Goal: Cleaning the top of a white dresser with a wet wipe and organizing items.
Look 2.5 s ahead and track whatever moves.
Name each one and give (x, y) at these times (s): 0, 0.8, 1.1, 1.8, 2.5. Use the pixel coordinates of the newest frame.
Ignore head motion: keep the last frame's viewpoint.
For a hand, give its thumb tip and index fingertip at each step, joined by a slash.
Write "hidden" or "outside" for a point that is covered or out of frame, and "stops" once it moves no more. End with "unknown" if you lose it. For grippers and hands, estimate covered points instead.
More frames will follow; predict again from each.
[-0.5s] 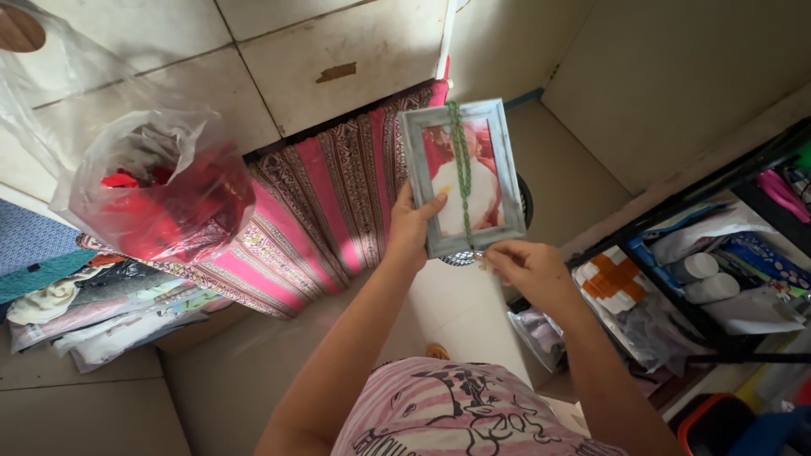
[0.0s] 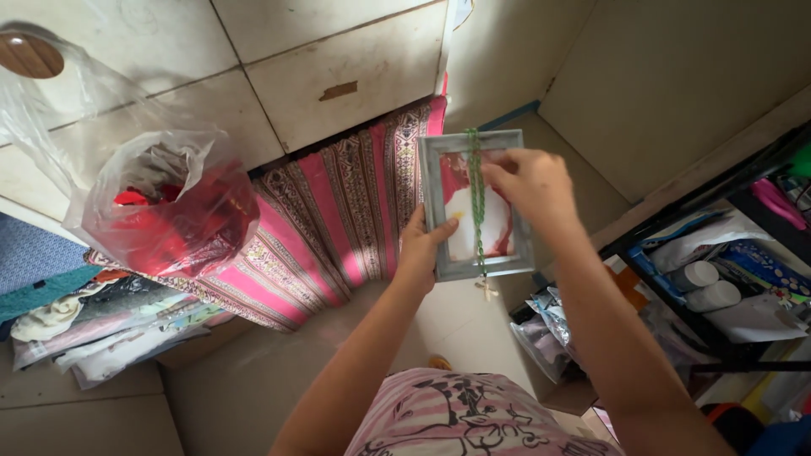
green bead rosary with cross: (478, 209) (488, 199) (493, 203) (478, 193) (482, 183)
right hand: (484, 168)/(492, 166) (505, 127)/(513, 117) (501, 126)/(504, 116) (468, 117)/(467, 109) (508, 116)/(506, 109)

